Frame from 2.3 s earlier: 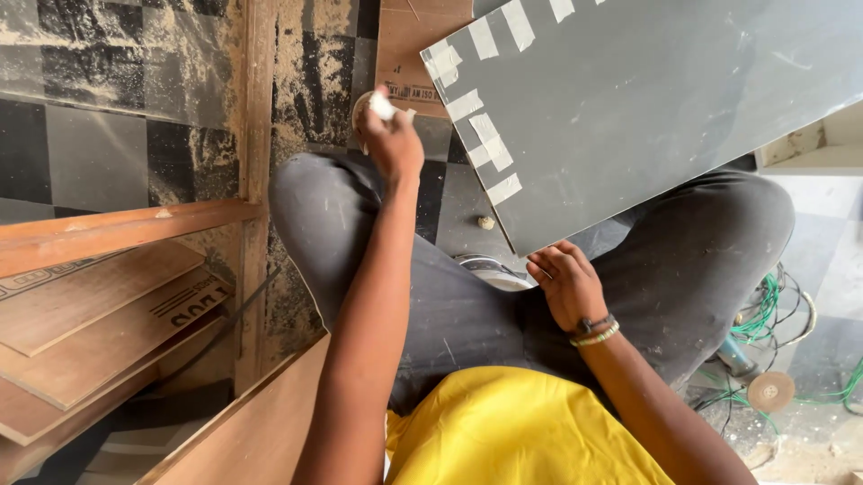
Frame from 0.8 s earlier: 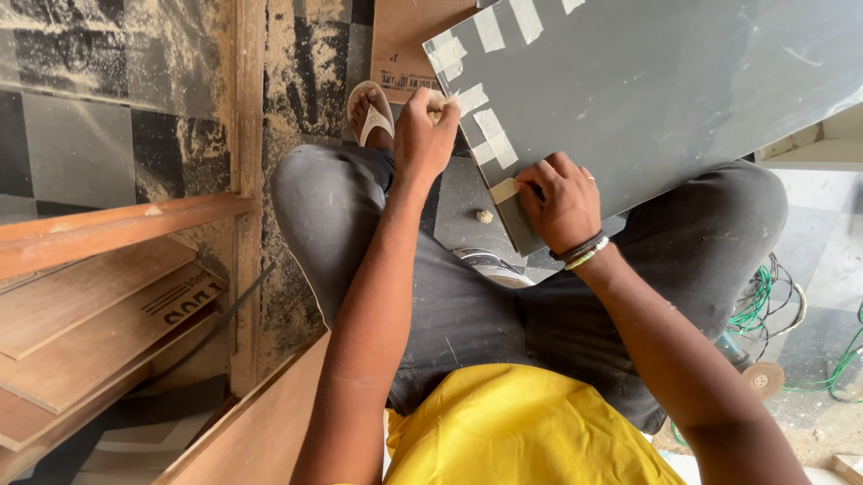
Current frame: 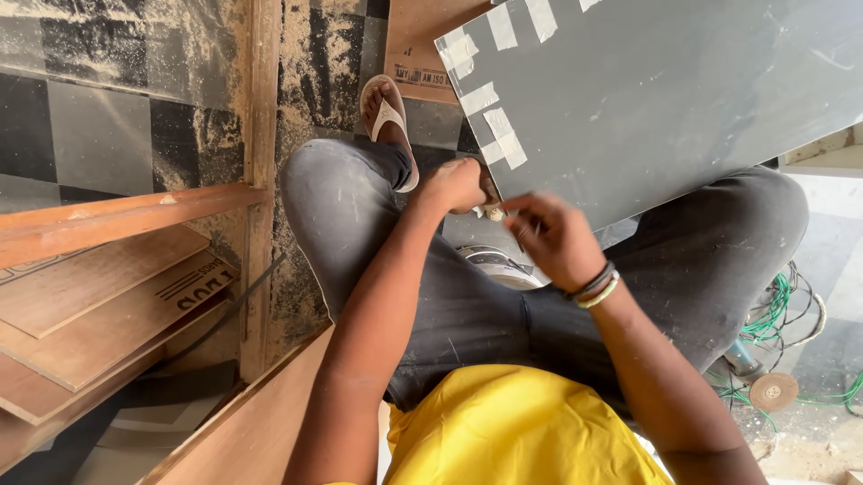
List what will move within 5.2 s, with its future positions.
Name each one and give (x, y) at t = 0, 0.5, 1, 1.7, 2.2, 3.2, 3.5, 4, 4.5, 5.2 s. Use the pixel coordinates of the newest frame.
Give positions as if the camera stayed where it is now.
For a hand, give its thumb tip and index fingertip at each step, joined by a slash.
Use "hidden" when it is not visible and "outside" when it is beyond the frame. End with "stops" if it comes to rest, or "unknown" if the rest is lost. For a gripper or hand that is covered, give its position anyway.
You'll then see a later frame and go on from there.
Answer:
large grey laminated panel: (661, 92) (654, 87) (644, 76) (656, 73) (654, 96) (654, 96) (654, 96) (654, 96) (654, 96) (647, 86)
crumpled wad of masking tape: (483, 199) (444, 114) (431, 89) (468, 133) (464, 154) (489, 140) (507, 154) (534, 147) (511, 178) (413, 95)
masking tape strip: (496, 151) (496, 149) (498, 147) (495, 145) (466, 175) (540, 156) (553, 169) hidden hidden hidden
left hand: (474, 194)/(470, 189) (450, 118)/(447, 105) (428, 77)/(445, 77) (464, 120)/(460, 147) (472, 156)/(457, 168) (538, 155)/(513, 87) (545, 180)/(544, 110) (540, 193)/(554, 91) (494, 120)/(546, 114) (438, 70)/(428, 76)
right hand: (503, 229)/(503, 213) (518, 152)/(512, 133) (509, 158)/(510, 134) (513, 144)/(513, 141) (449, 216)/(452, 182) (531, 163)/(530, 134) (552, 166)/(533, 165) (539, 149)/(561, 110) (495, 198)/(507, 151) (476, 135)/(496, 88)

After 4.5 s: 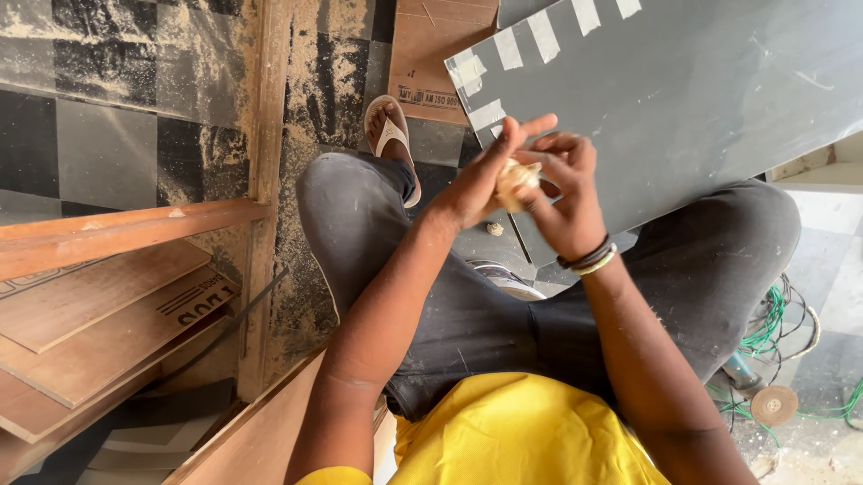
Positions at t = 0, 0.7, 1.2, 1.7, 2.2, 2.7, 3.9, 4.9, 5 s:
large grey laminated panel: (663, 100) (654, 92) (656, 92) (662, 86) (669, 87) (654, 84) (654, 84) (636, 83) (638, 83)
crumpled wad of masking tape: (516, 181) (419, 96) (443, 97) (429, 94) (458, 111) (437, 111) (406, 92) (448, 106) (448, 105)
masking tape strip: (468, 73) (468, 73) (468, 73) (468, 73) (468, 73) (468, 73) (468, 73) (429, 59) (428, 59)
left hand: (502, 122)/(551, 118) (445, 72)/(433, 78) (424, 73)/(449, 74) (456, 69)/(446, 70) (476, 106)/(467, 77) (463, 94)/(449, 100) (389, 73)/(378, 52) (435, 82)/(444, 73) (435, 83)/(443, 74)
right hand: (500, 200)/(514, 154) (480, 138)/(501, 92) (480, 141)/(503, 98) (495, 103)/(499, 94) (495, 95)/(506, 90) (548, 118)/(539, 113) (508, 114)/(506, 98) (454, 72)/(460, 71) (458, 70)/(462, 66)

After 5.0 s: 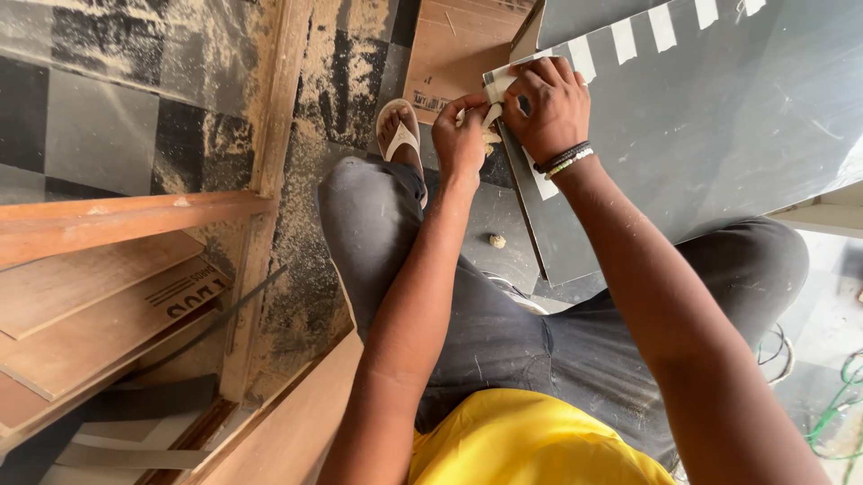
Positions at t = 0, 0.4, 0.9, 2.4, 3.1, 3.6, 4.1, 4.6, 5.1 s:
large grey laminated panel: (694, 124) (700, 125) (695, 120) (703, 125) (713, 129) stops
crumpled wad of masking tape: (489, 128) (470, 81) (497, 76) (463, 86) (488, 117) (526, 147) (573, 185) (562, 191) (565, 199)
left hand: (479, 106)/(487, 97) (468, 50)/(477, 48) (519, 75)/(511, 75) (458, 78)/(467, 79) (495, 113)/(487, 112) (437, 108)/(434, 98) (594, 190)/(598, 130) (601, 209)/(584, 149) (605, 199)/(587, 159)
right hand: (510, 96)/(515, 93) (512, 103)/(518, 96) (521, 51)/(518, 49) (522, 99)/(528, 98) (464, 183)/(473, 153) (573, 217)/(557, 200) (583, 209)/(587, 176) (673, 157)/(641, 160) (601, 191)/(586, 191)

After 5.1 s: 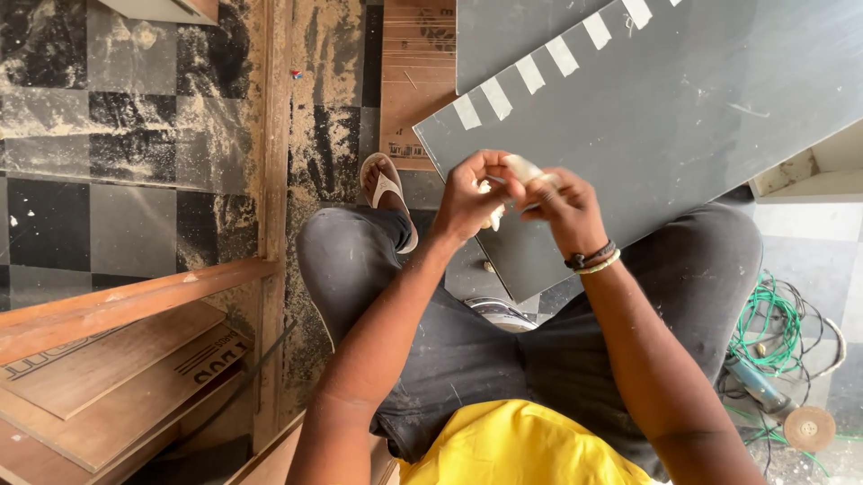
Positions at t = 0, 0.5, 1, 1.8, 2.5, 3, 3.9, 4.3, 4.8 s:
large grey laminated panel: (641, 115) (641, 115) (641, 115) (650, 104) (610, 106) (601, 115) (619, 142) (614, 147) (613, 151)
crumpled wad of masking tape: (491, 202) (509, 208) (450, 179) (419, 211) (396, 235) (420, 278) hidden hidden hidden
left hand: (521, 197)/(510, 161) (521, 186)/(526, 153) (472, 144)/(468, 151) (428, 144)/(419, 140) (424, 212)/(414, 212) (458, 262)/(432, 263) (489, 251)/(488, 235) (487, 251)/(487, 239) (486, 243)/(479, 244)
right hand: (530, 188)/(520, 191) (512, 217)/(516, 159) (499, 225)/(505, 174) (671, 155)/(667, 159) (652, 132)/(652, 139) (655, 120)/(658, 142) (554, 205)/(555, 188) stops

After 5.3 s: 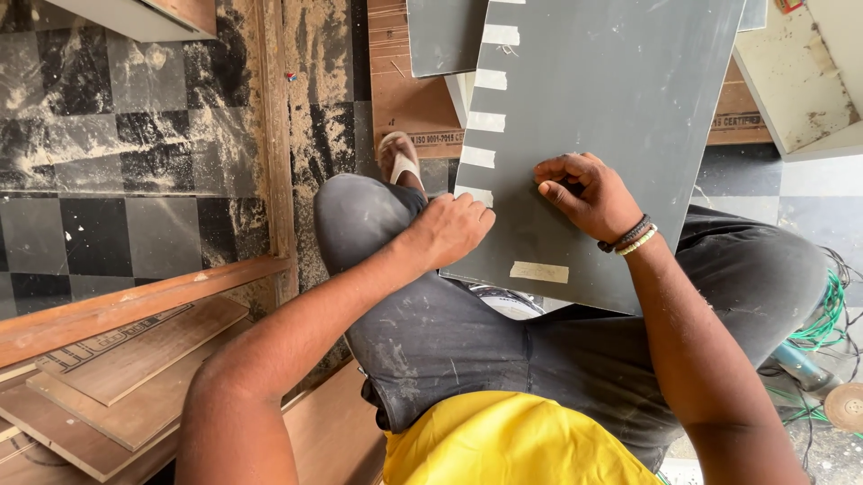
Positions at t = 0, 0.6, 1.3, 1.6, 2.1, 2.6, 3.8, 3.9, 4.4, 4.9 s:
crumpled wad of masking tape: hidden hidden (426, 231) (427, 213) (430, 179) hidden (484, 199) (487, 200) (486, 196) (420, 206)
masking tape strip: (475, 195) (475, 195) (475, 195) (475, 195) (475, 195) (498, 209) hidden hidden hidden (404, 175)
left hand: (477, 226)/(476, 224) (473, 235)/(476, 227) (443, 212)/(428, 218) (441, 204)/(440, 201) (444, 164)/(440, 162) (480, 200)/(488, 190) (484, 199)/(481, 197) (485, 198)/(480, 198) (486, 191)/(476, 189) (404, 182)/(416, 185)
right hand: (541, 187)/(540, 173) (545, 182)/(545, 169) (546, 181)/(546, 171) (540, 182)/(538, 171) (540, 184)/(541, 173) (542, 185)/(543, 172) (677, 114)/(682, 128) (677, 113)/(681, 128) (672, 124)/(673, 127) (666, 137)/(665, 144)

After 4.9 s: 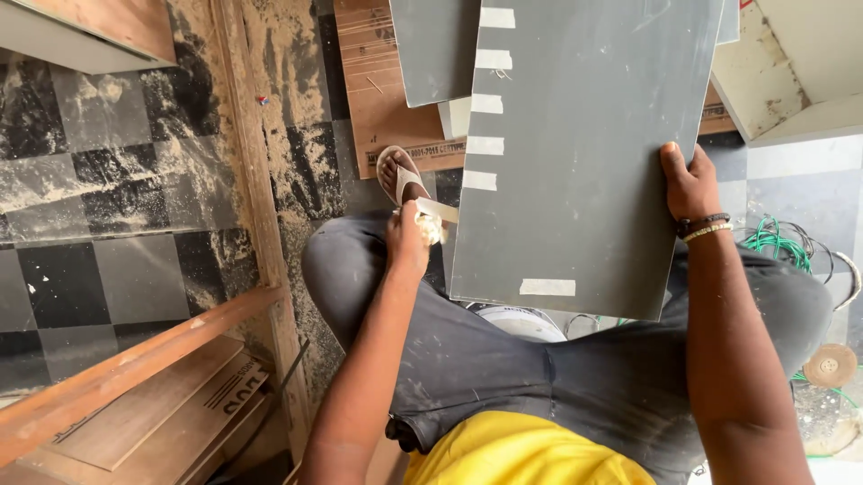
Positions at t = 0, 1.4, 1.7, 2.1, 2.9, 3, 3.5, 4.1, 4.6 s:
crumpled wad of masking tape: (429, 225) (550, 230) (685, 208) (724, 198) (721, 196) (721, 195) (712, 200) (718, 208) (568, 245)
masking tape strip: (479, 179) (479, 179) (484, 178) (485, 171) (477, 168) (479, 167) (444, 167) (488, 192) (533, 218)
left hand: (411, 202)/(422, 204) (480, 198)/(559, 183) (504, 193)/(496, 167) (492, 174)/(485, 180) (483, 169)/(473, 172) (479, 165)/(471, 169) (451, 156)/(448, 169) (459, 159)/(446, 173) (563, 232)/(537, 199)
right hand: (667, 143)/(664, 149) (563, 221)/(556, 216) (715, 170)/(697, 173) (762, 164)/(744, 160) (762, 161)/(742, 158) (759, 160)/(740, 158) (749, 166)/(732, 165) (758, 177)/(742, 172) (557, 245)/(550, 213)

